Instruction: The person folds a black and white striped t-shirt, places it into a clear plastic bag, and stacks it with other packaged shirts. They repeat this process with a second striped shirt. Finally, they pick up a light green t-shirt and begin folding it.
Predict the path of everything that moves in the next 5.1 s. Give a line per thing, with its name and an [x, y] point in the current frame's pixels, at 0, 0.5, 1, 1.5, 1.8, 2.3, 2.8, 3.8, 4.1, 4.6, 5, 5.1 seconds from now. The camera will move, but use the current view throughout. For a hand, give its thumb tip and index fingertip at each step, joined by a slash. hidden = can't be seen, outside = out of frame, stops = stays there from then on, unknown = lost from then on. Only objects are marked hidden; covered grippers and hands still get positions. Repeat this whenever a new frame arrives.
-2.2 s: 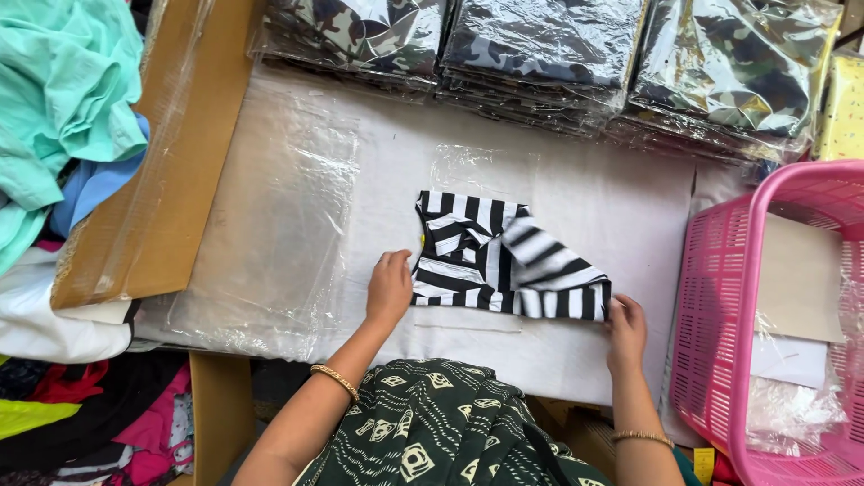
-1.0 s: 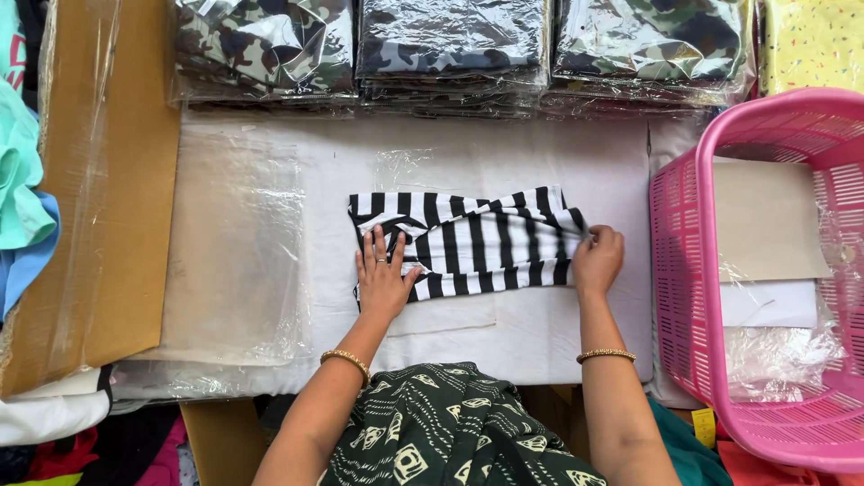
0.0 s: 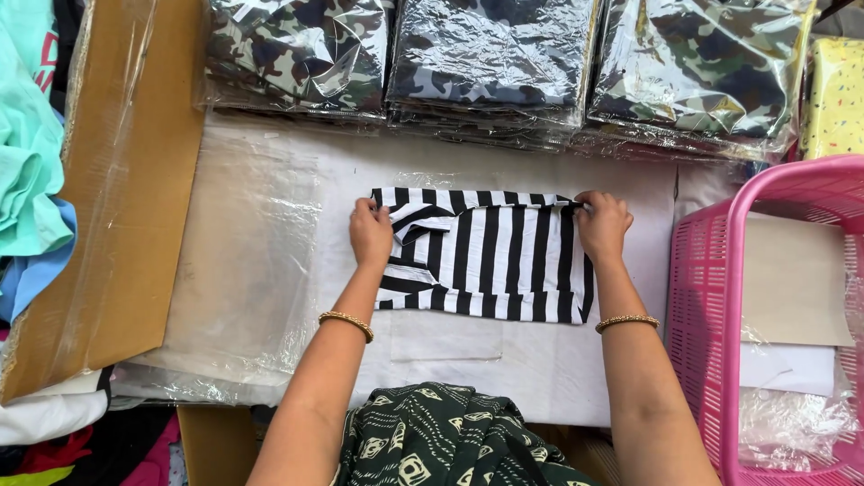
black and white striped t-shirt: [482, 255] [477, 265] [477, 269] [477, 262] [482, 260] [486, 263] [486, 256] [480, 262] [482, 255] [430, 250] [439, 255] [439, 251]
left hand: [385, 210]/[373, 204] [379, 224]/[384, 215] [393, 260]/[393, 226] [430, 244]/[429, 211] [382, 237]/[386, 230] [382, 311]/[389, 308] [382, 250]/[380, 239] [441, 284]/[442, 249] [433, 306]/[435, 277] [377, 243]/[384, 228] [421, 265]/[415, 228] [409, 261]/[405, 224]
right hand: [578, 211]/[579, 200] [590, 241]/[584, 231] [584, 265]/[570, 257] [539, 246]/[557, 217] [562, 264]/[560, 253] [566, 314]/[566, 309] [572, 288]/[575, 273] [567, 270]/[592, 251] [574, 256]/[595, 253] [427, 240]/[432, 232] [491, 247]/[486, 244] [489, 247]/[484, 244]

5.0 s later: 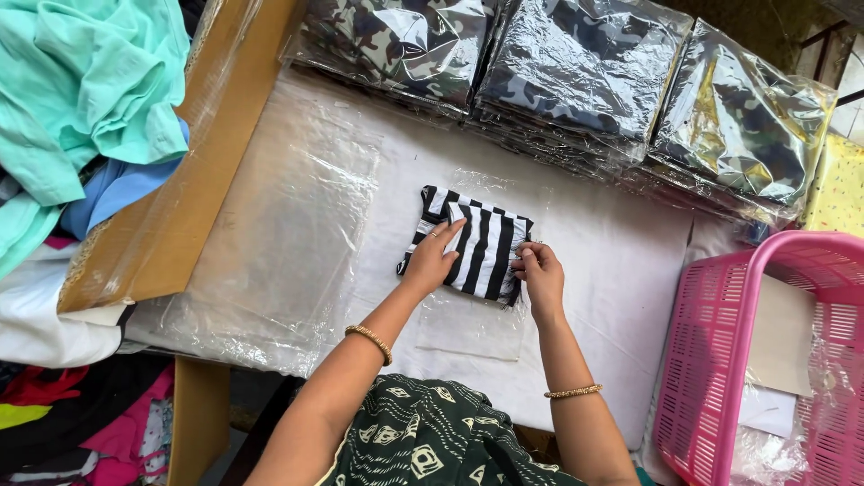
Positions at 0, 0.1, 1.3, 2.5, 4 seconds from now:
black and white striped t-shirt: [475, 248] [476, 244] [529, 246] [493, 276] [497, 270]
clear plastic bag: [473, 319] [473, 319] [473, 319] [473, 319] [486, 282]
left hand: [456, 254]/[460, 217] [444, 248]/[450, 211] [472, 276]/[491, 268] [473, 224]/[477, 208] [469, 357]/[488, 340]
right hand: [527, 250]/[520, 247] [526, 250]/[519, 247] [568, 280]/[574, 259] [523, 315]/[530, 314] [494, 294]/[506, 281]

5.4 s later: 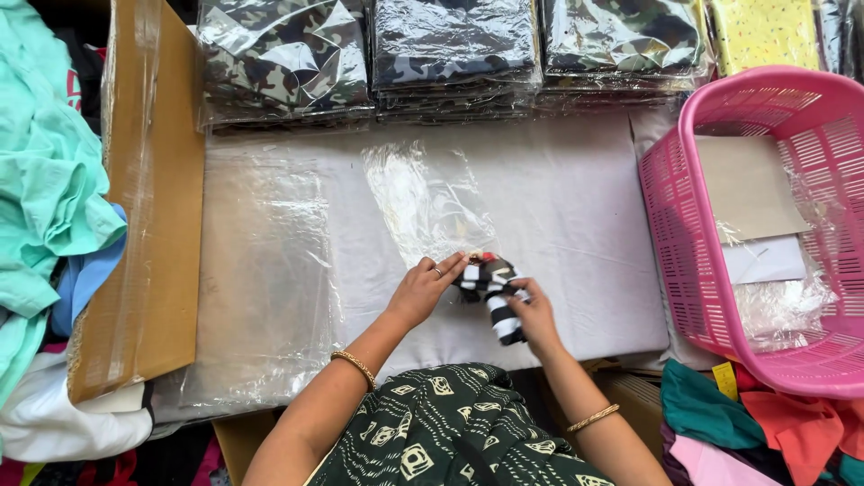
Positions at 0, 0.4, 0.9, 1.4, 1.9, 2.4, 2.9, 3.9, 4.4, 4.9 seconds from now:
black and white striped t-shirt: [494, 288] [482, 246] [461, 251] [461, 246] [476, 252] [472, 262] [473, 244] [467, 278] [550, 299] [428, 235]
clear plastic bag: [432, 213] [456, 214] [451, 239] [451, 250] [465, 252] [466, 255] [469, 254] [468, 239] [429, 213] [388, 169]
left hand: [434, 283]/[466, 258] [457, 292]/[499, 260] [465, 311]/[501, 290] [458, 319]/[494, 301] [460, 325]/[492, 306] [437, 326]/[424, 283] [429, 324]/[418, 277] [438, 260]/[435, 232] [394, 254]/[392, 226] [377, 249]/[402, 245]
right hand: [508, 298]/[510, 287] [497, 276]/[500, 267] [469, 278]/[474, 269] [465, 276]/[467, 257] [460, 295]/[466, 265] [451, 306]/[461, 277] [456, 296]/[455, 259] [473, 323]/[460, 305] [573, 294]/[559, 275] [427, 269]/[427, 251]

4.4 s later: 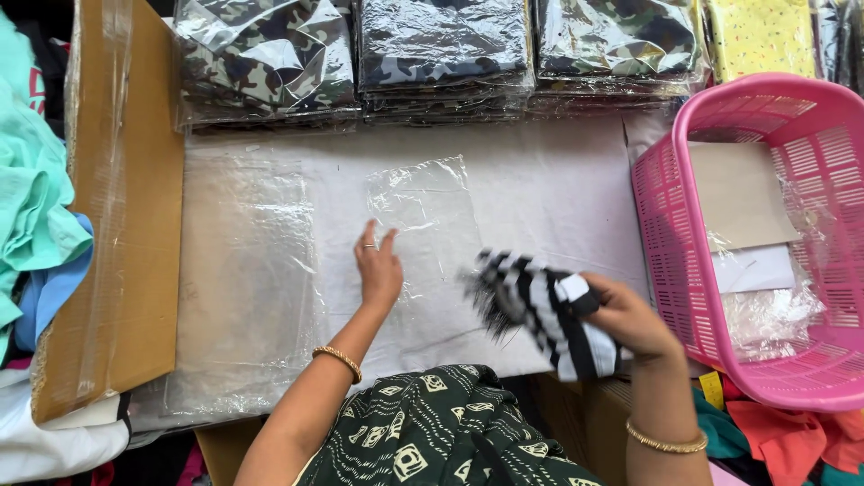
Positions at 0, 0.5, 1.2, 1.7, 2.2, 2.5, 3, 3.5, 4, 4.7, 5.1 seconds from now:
black and white striped t-shirt: [547, 313] [423, 241] [453, 260] [459, 233] [453, 238] [440, 228] [444, 226] [436, 228] [444, 250] [447, 235] [446, 235]
clear plastic bag: [424, 232] [437, 269] stops
left hand: [388, 259]/[387, 231] [371, 253]/[397, 249] [382, 259]/[396, 267] [424, 268]/[425, 263] [432, 235]/[410, 228] [368, 214]/[358, 212] [387, 257]/[385, 237] [370, 299]/[365, 283] [347, 335]/[361, 324] [354, 267]/[341, 239] [405, 296]/[406, 262]
right hand: [571, 310]/[557, 289] [421, 277]/[422, 257] [455, 225]/[422, 216] [414, 239]/[433, 229] [456, 223]/[448, 217] [507, 206]/[499, 204] [527, 229]/[539, 216] [489, 259]/[476, 235] [544, 306]/[534, 300] [537, 261]/[540, 257] [491, 282]/[492, 252]

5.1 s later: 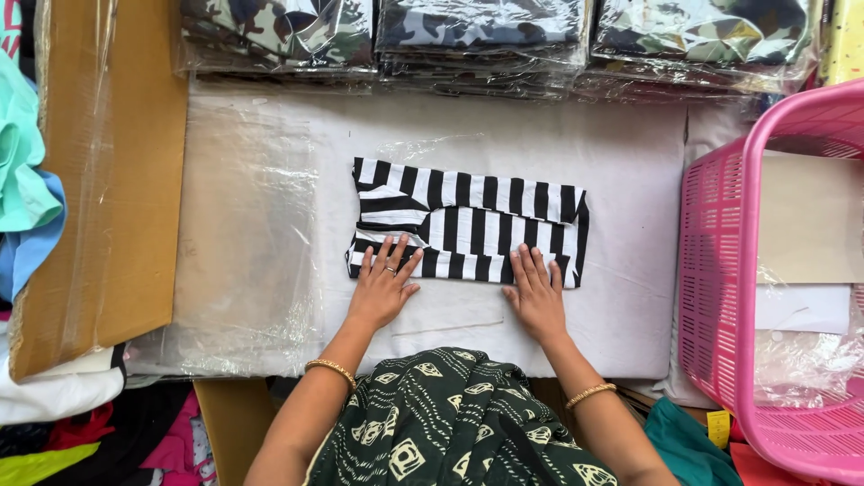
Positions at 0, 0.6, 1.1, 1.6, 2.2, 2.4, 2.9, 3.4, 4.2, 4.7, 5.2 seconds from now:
black and white striped t-shirt: [470, 227] [468, 229] [469, 226] [472, 228] [470, 231] [469, 234] [472, 237] [465, 235] [388, 236] [397, 229] [448, 203]
left hand: [418, 285]/[423, 251] [367, 191]/[358, 190] [374, 197]/[363, 201] [369, 178]/[375, 162] [377, 222]/[373, 202] [434, 225]/[434, 190] [468, 247]/[463, 215] [559, 305]/[560, 299] [349, 268]/[339, 261] [360, 253]/[347, 245] [396, 255]/[404, 244]
right hand: [511, 282]/[518, 251] [560, 219]/[559, 213] [562, 218]/[559, 210] [586, 188]/[583, 179] [556, 228]/[550, 203] [488, 229]/[503, 194] [587, 207]/[593, 187] [565, 218]/[580, 207] [366, 188]/[355, 177] [403, 185]/[395, 168] [515, 248]/[505, 235]

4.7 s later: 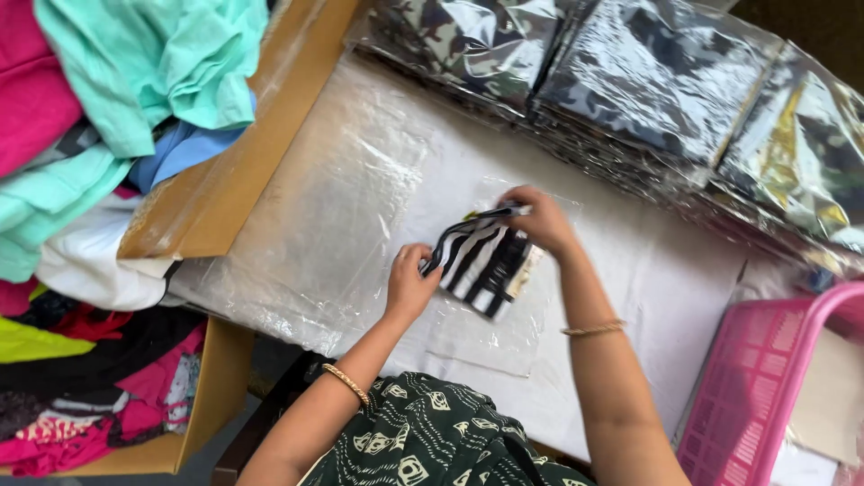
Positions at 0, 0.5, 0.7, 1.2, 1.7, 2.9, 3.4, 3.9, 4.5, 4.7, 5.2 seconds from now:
black and white striped t-shirt: [482, 259] [544, 255] [524, 271] [526, 277] [519, 274] [519, 273] [519, 272] [518, 273] [520, 272] [522, 271] [515, 274]
left hand: [438, 268]/[430, 256] [478, 285]/[493, 278] [454, 304]/[467, 299] [526, 271]/[539, 236] [508, 269]/[505, 228] [506, 270]/[502, 227] [506, 270]/[503, 227] [506, 271]/[501, 224] [509, 272]/[500, 217] [512, 269]/[504, 222] [526, 277]/[546, 245]
right hand: [502, 220]/[501, 202] [585, 319]/[584, 305] [565, 340]/[552, 323] [535, 267]/[557, 238] [575, 252]/[570, 249] [572, 246]/[569, 250] [564, 247]/[568, 253] [571, 240]/[586, 234] [571, 243]/[591, 232] [591, 251]/[587, 249] [566, 261]/[566, 264]

